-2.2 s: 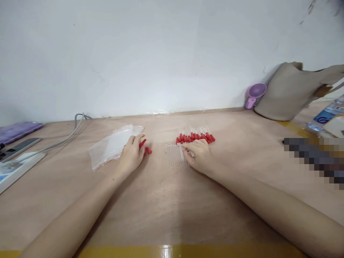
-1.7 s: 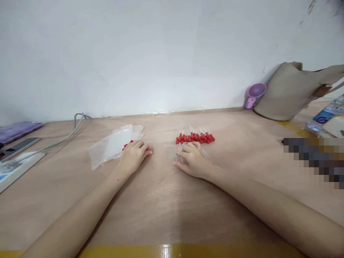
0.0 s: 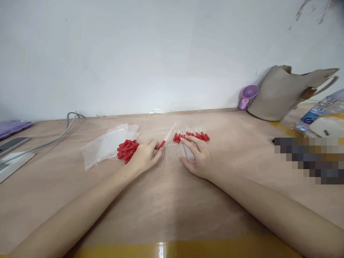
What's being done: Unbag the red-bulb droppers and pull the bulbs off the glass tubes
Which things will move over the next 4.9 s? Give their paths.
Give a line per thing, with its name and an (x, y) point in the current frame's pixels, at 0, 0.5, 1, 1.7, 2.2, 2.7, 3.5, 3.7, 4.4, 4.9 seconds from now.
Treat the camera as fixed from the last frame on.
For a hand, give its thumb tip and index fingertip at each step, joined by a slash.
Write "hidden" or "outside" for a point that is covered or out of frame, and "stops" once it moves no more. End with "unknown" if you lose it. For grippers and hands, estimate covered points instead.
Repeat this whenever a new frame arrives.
red rubber bulb: (162, 145) (166, 162) (170, 165) (170, 168) (168, 168) (167, 167) (128, 129) (121, 127) (128, 136) (127, 143)
clear glass tube: (170, 133) (177, 161) (176, 165) (174, 167) (174, 167) (174, 167) (183, 147) (182, 147) hidden hidden
left hand: (161, 149)/(159, 151) (162, 167)/(160, 169) (171, 166)/(173, 164) (169, 168)/(172, 166) (168, 169)/(171, 167) (168, 169)/(170, 167) (128, 133)/(130, 129) (122, 131)/(124, 127) (128, 140)/(126, 138) (128, 145)/(125, 145)
right hand: (183, 156)/(181, 139) (179, 163)/(175, 157) (175, 170)/(172, 161) (176, 169)/(176, 168) (180, 169)/(177, 166) (181, 168)/(178, 165) (185, 148)/(181, 147) (184, 149)/(181, 150) (172, 163)/(177, 155) (179, 158)/(180, 154)

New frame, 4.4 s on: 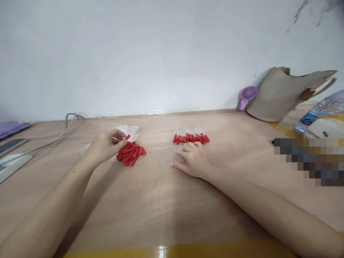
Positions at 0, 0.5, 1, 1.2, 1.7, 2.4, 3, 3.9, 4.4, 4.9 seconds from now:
red rubber bulb: hidden (174, 140) (174, 140) (175, 138) (175, 139) (159, 158) (167, 167) (167, 171) (168, 173) (156, 165)
clear glass tube: hidden hidden hidden hidden (177, 132) (174, 156) (171, 166) (173, 171) (174, 173) (181, 153)
left hand: (128, 142)/(125, 140) (127, 147)/(125, 147) (155, 142)/(152, 144) (177, 137)/(172, 140) (176, 134)/(173, 139) (160, 159)/(160, 155) (169, 169)/(173, 161) (168, 173)/(172, 169) (169, 176)/(171, 172) (158, 164)/(158, 161)
right hand: (171, 164)/(177, 156) (179, 159)/(180, 156) (180, 159)/(181, 157) (181, 159)/(181, 157) (182, 158)/(181, 157) (179, 162)/(180, 142) (176, 167)/(170, 162) (178, 173)/(173, 170) (181, 174)/(176, 171) (189, 159)/(183, 154)

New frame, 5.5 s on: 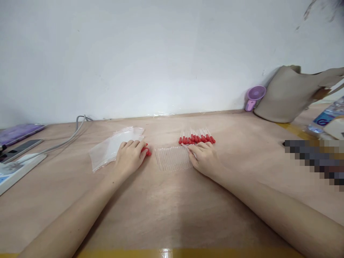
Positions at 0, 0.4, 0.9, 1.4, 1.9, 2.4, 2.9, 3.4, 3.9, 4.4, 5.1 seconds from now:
red rubber bulb: hidden (180, 141) (180, 141) (180, 141) (179, 139) (176, 147) (170, 165) (175, 170) (174, 172) (153, 153) (144, 151)
clear glass tube: hidden hidden hidden hidden (182, 133) (187, 143) (182, 165) (179, 170) (179, 172) (187, 151) (186, 150)
left hand: (146, 148)/(144, 149) (159, 159)/(159, 155) (165, 169)/(173, 163) (156, 158)/(161, 152) (190, 141)/(181, 141) (174, 148)/(173, 148) (169, 169)/(169, 160) (176, 171)/(177, 167) (174, 173)/(177, 171) (157, 161)/(158, 159) (147, 156)/(146, 158)
right hand: (191, 151)/(188, 150) (185, 156)/(188, 158) (179, 164)/(187, 162) (179, 165)/(185, 166) (191, 154)/(192, 161) (189, 156)/(189, 139) (186, 167)/(181, 163) (181, 170)/(177, 167) (184, 174)/(181, 172) (192, 158)/(189, 155) (189, 152)/(186, 151)

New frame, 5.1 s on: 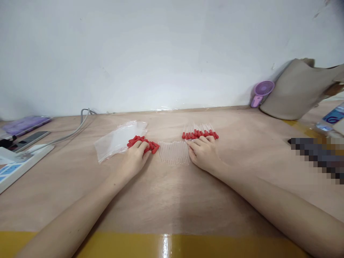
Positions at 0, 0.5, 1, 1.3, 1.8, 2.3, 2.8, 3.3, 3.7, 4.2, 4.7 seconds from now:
red rubber bulb: (183, 136) (183, 136) (183, 136) (181, 139) (175, 147) (174, 158) (179, 162) (178, 166) (174, 167) (146, 136) (148, 142)
clear glass tube: hidden hidden hidden hidden (185, 143) (183, 158) (182, 162) (182, 166) (180, 168) (194, 144) (193, 146)
left hand: (150, 149)/(150, 151) (159, 151)/(159, 150) (181, 136)/(177, 138) unknown
right hand: (192, 146)/(188, 145) (179, 159)/(185, 151) (185, 159)/(188, 160) (188, 156)/(191, 159) (190, 155)/(188, 139) (186, 158)/(183, 157) (186, 164)/(180, 159) (186, 167)/(182, 162) (189, 168)/(183, 164) (197, 147)/(193, 142) (194, 145)/(193, 148)

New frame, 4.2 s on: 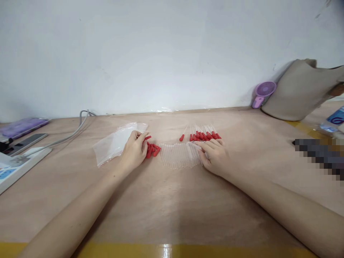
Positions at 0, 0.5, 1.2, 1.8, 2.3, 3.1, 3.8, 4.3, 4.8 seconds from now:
red rubber bulb: (182, 138) (182, 138) (182, 138) (184, 136) (173, 151) (181, 162) (181, 166) (180, 168) (176, 170)
clear glass tube: (185, 130) (185, 130) (185, 130) (187, 129) (187, 143) (186, 162) (185, 166) (184, 168) (183, 171)
left hand: (148, 140)/(153, 134) (154, 145)/(154, 144) (171, 167)/(174, 154) (188, 136)/(179, 139) (169, 153)/(166, 153) (183, 168)/(184, 157) (181, 167)/(183, 163) (179, 168)/(181, 167) (173, 170)/(174, 169)
right hand: (200, 149)/(195, 145) (196, 148)/(196, 150) (188, 166)/(193, 154) (185, 171)/(189, 150) (190, 156)/(196, 136) (189, 163)/(184, 158) (187, 168)/(184, 163) (190, 170)/(185, 165) (195, 170)/(188, 167)

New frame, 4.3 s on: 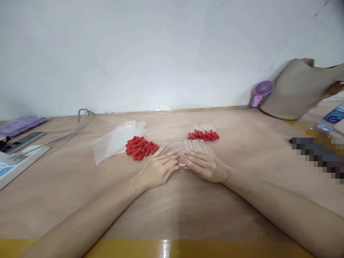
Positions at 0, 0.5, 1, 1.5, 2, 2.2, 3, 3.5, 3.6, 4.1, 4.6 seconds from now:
red rubber bulb: (177, 166) (173, 167) (146, 138) hidden hidden hidden hidden hidden hidden hidden hidden
clear glass tube: (182, 166) (180, 168) (190, 143) (189, 147) hidden hidden hidden hidden hidden hidden hidden
red rubber bulb: hidden hidden hidden (190, 137) (190, 137) (190, 137) (190, 135) (171, 146) (169, 155) (174, 161) (181, 162)
clear glass tube: hidden hidden hidden hidden hidden hidden (191, 128) (182, 133) (180, 145) (184, 160) (184, 162)
left hand: (177, 166)/(179, 165) (171, 168)/(172, 167) (145, 142)/(148, 137) (157, 149)/(153, 146) (175, 169)/(164, 156) (175, 166)/(164, 156) (190, 137)/(186, 138) (168, 152)/(170, 149) (164, 161)/(169, 156) (168, 166)/(173, 159) (181, 163)/(185, 158)
right hand: (187, 168)/(183, 163) (192, 168)/(185, 164) (193, 145)/(188, 140) (189, 149)/(186, 146) (177, 160)/(182, 152) (181, 160)/(184, 156) (186, 165)/(191, 167) (192, 156)/(184, 146) (190, 158)/(182, 147) (188, 160)/(182, 156) (185, 165)/(182, 156)

